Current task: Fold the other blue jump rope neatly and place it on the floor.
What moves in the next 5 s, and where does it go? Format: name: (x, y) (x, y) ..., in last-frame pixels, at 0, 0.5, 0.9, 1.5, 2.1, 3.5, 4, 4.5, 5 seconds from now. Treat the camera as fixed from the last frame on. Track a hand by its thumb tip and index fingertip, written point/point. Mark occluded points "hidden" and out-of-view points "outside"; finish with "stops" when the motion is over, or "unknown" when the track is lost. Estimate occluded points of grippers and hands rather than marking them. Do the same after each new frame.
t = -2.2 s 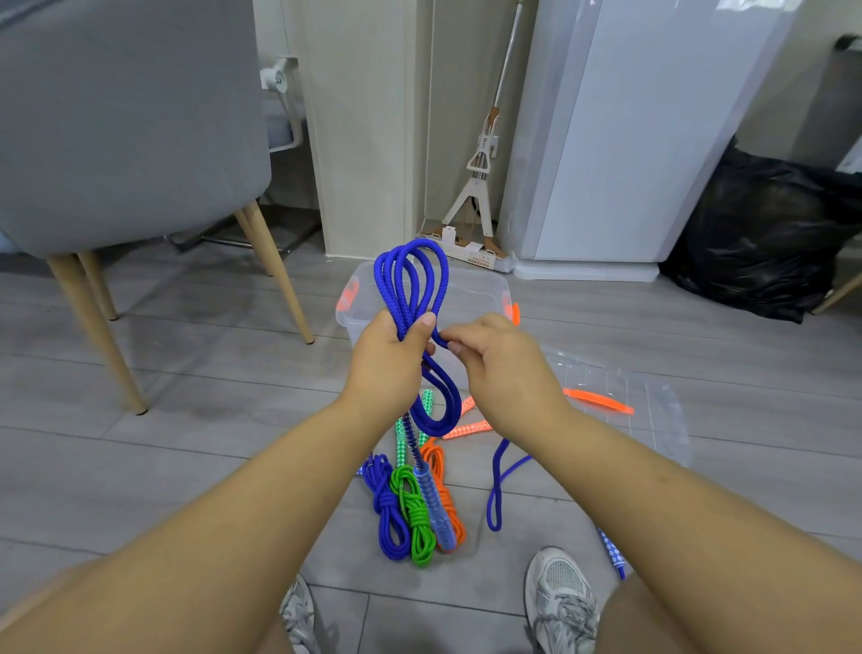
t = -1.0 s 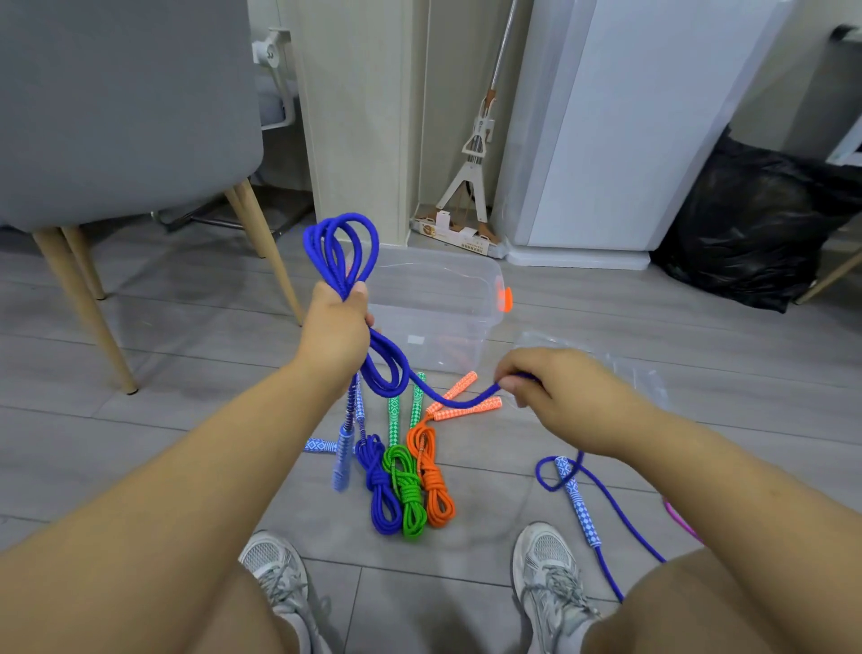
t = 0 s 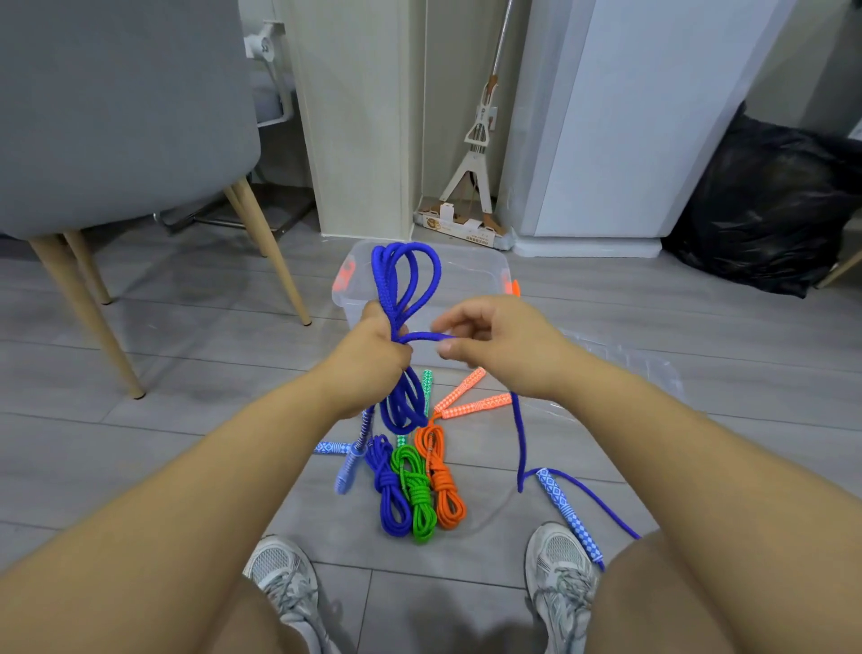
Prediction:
blue jump rope: (400, 337) (368, 317) (391, 325) (403, 317) (395, 318) (382, 324) (420, 346) (381, 330) (409, 348)
left hand: (403, 348)/(405, 325) (369, 322)/(377, 298) (406, 326)/(404, 297) (418, 316)/(426, 307) (404, 291)/(421, 303) (397, 300)/(402, 310) (432, 320)/(449, 332) (394, 300)/(395, 322) (439, 324)/(424, 342)
right hand: (434, 342)/(427, 332) (532, 320)/(506, 311) (472, 287)/(471, 296) (424, 313)/(415, 311) (424, 331)/(432, 320) (501, 326)/(494, 331) (437, 341)/(426, 351) (488, 338)/(487, 346) (497, 276)/(471, 253)

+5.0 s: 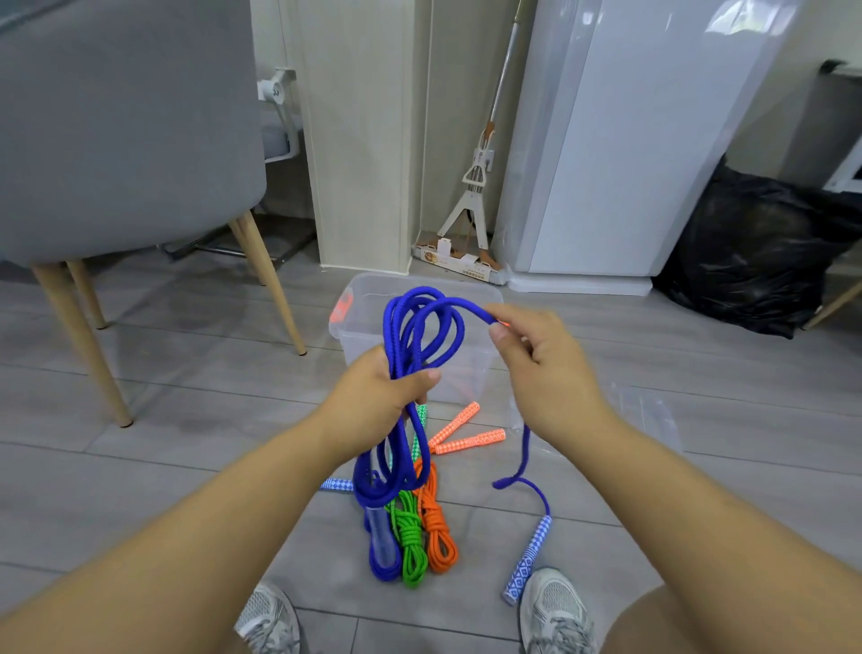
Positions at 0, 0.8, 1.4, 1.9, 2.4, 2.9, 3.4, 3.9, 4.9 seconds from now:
blue jump rope: (405, 388) (368, 357) (386, 351) (383, 352) (330, 335) (393, 382) (413, 400) (400, 398) (423, 373)
left hand: (435, 365)/(421, 383) (383, 329)/(381, 352) (394, 323)/(409, 328) (393, 331)/(383, 323) (340, 309)/(336, 317) (418, 352)/(412, 356) (433, 410)/(442, 396) (400, 399)/(401, 396) (446, 397)/(432, 344)
right hand: (493, 321)/(468, 297) (533, 339)/(518, 305) (437, 355)/(403, 329) (439, 378)/(421, 370) (551, 437)/(541, 446) (457, 388)/(460, 413) (429, 362)/(427, 379) (458, 415)/(462, 414) (467, 381)/(467, 401)

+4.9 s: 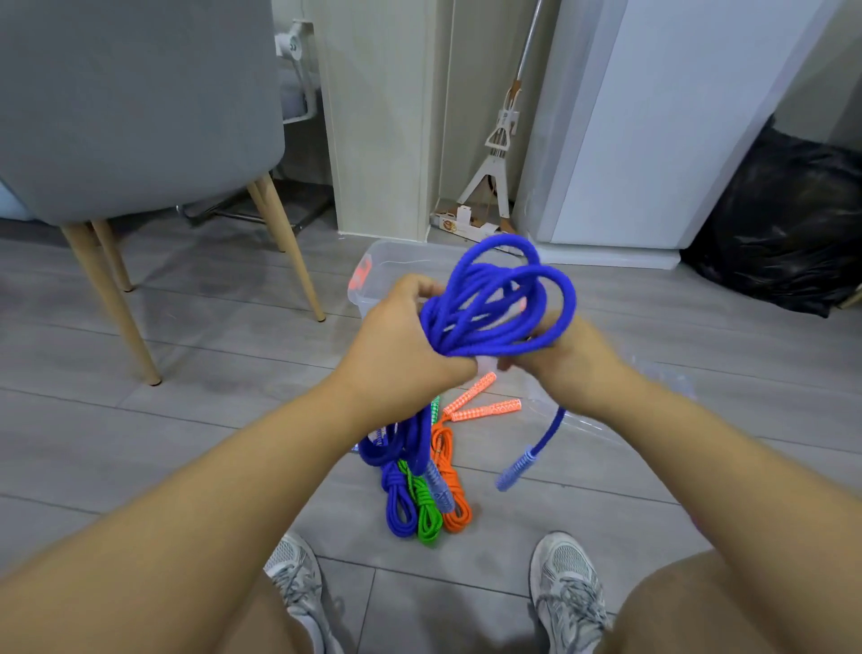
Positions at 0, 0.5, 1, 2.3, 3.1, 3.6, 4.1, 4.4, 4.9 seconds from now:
blue jump rope: (447, 334) (400, 319) (450, 370) (430, 350) (474, 382) (425, 328) (437, 351) (448, 341) (450, 330)
left hand: (470, 358)/(458, 304) (434, 300)/(413, 308) (503, 406)/(449, 382) (454, 339)/(424, 356) (479, 406)/(501, 344) (441, 312)/(422, 332) (453, 350)/(436, 354) (443, 365)/(452, 316) (460, 362)/(471, 295)
right hand: (491, 344)/(491, 364) (473, 377)/(456, 389) (482, 341)/(472, 345) (471, 386)/(469, 397) (505, 353)/(498, 351) (457, 379)/(469, 402) (462, 386)/(481, 398) (436, 409)/(478, 385) (467, 384)/(474, 346)

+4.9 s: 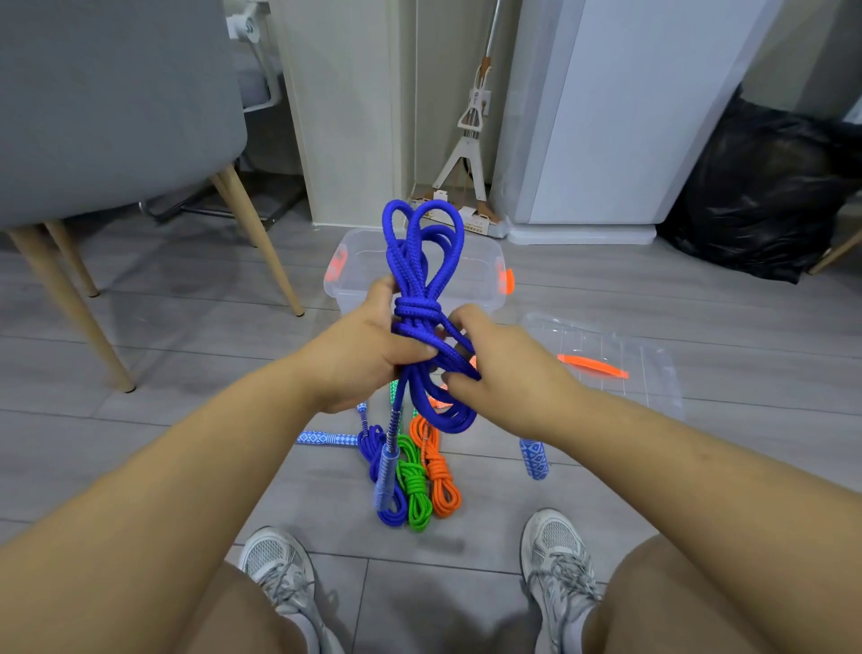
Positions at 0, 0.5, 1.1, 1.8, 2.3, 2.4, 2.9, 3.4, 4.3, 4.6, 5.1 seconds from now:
blue jump rope: (422, 317) (425, 315) (427, 318) (426, 297) (433, 281) (432, 281) (440, 283) (436, 275) (427, 257) (436, 285) (441, 306)
left hand: (433, 349)/(441, 280) (464, 354)/(449, 320) (445, 312)/(433, 315) (444, 308)/(442, 299) (442, 299)/(460, 254) (446, 297)/(465, 254) (456, 301)/(413, 323) (453, 283)/(413, 323) (441, 254)/(429, 287) (473, 283)/(446, 319) (473, 320)/(463, 251)
right hand: (442, 371)/(448, 332) (450, 361)/(446, 335) (468, 366)/(489, 363) (498, 331)/(503, 299) (525, 285)/(516, 276) (519, 298)/(512, 273) (505, 292)/(529, 268) (496, 279)/(525, 253) (450, 260)/(479, 237) (471, 271)/(494, 248) (487, 272)/(503, 235)

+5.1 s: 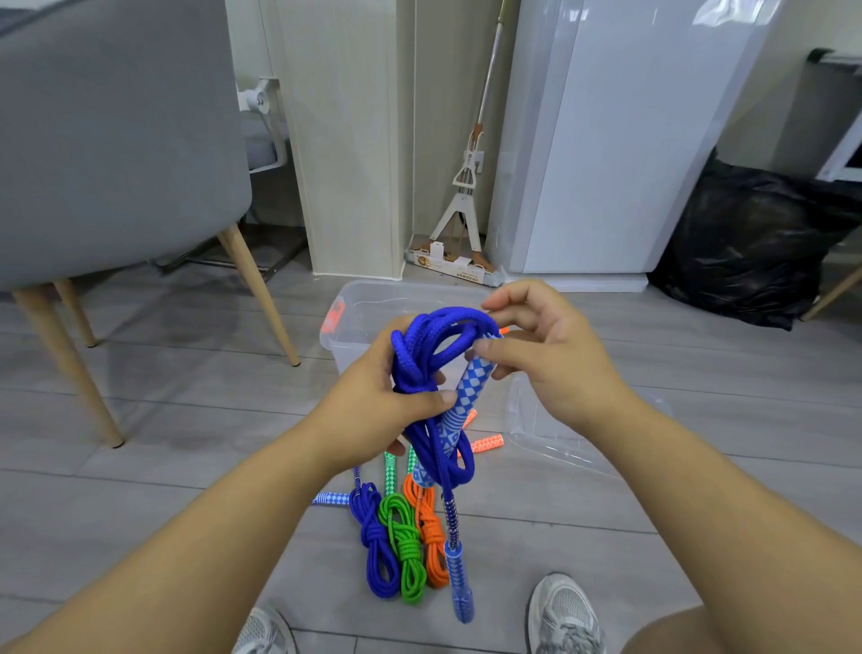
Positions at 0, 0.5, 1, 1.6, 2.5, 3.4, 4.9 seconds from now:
blue jump rope: (427, 378) (417, 373) (418, 380) (421, 411) (479, 430) (498, 465) (527, 378)
left hand: (459, 390)/(448, 324) (447, 386)/(445, 362) (450, 400)/(433, 367) (431, 448)/(436, 425) (398, 452)/(384, 447) (400, 456)/(372, 473) (389, 471)/(384, 469)
right hand: (472, 343)/(486, 309) (470, 365)/(467, 352) (435, 367)/(445, 299) (448, 388)/(426, 335) (553, 428)/(551, 423) (583, 467)/(587, 453) (547, 366)/(550, 358)

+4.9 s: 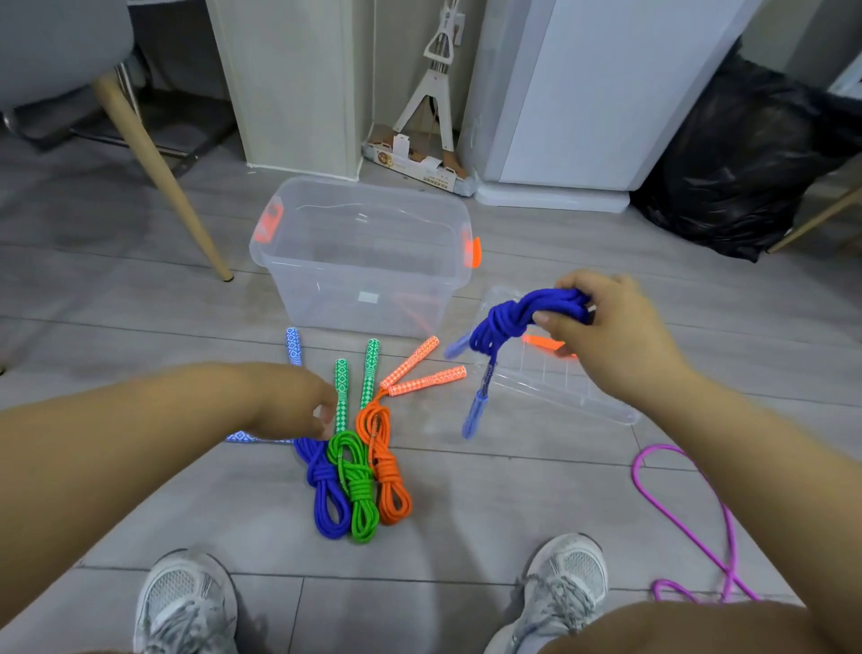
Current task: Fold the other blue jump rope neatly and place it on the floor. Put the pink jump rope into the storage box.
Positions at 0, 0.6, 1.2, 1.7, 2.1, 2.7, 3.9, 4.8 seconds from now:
blue jump rope: (509, 321) (456, 455) (436, 474) (403, 456) (415, 433) stops
pink jump rope: (698, 537) (698, 537) (698, 537) (698, 537) (698, 537) (698, 537) (695, 498) (628, 484)
left hand: (333, 429)/(327, 424) (338, 484)/(328, 476) (333, 481)/(326, 449) (314, 478)/(322, 446) (364, 439)/(360, 429) (575, 477)/(569, 472) (604, 481)/(605, 466) (534, 433)/(529, 421)
right hand: (539, 309)/(543, 299) (472, 467)/(480, 460) (438, 492)/(448, 468) (401, 465)/(408, 446) (480, 385)/(477, 369) (707, 568)/(716, 566) (618, 485)/(606, 466) (638, 488)/(638, 485)

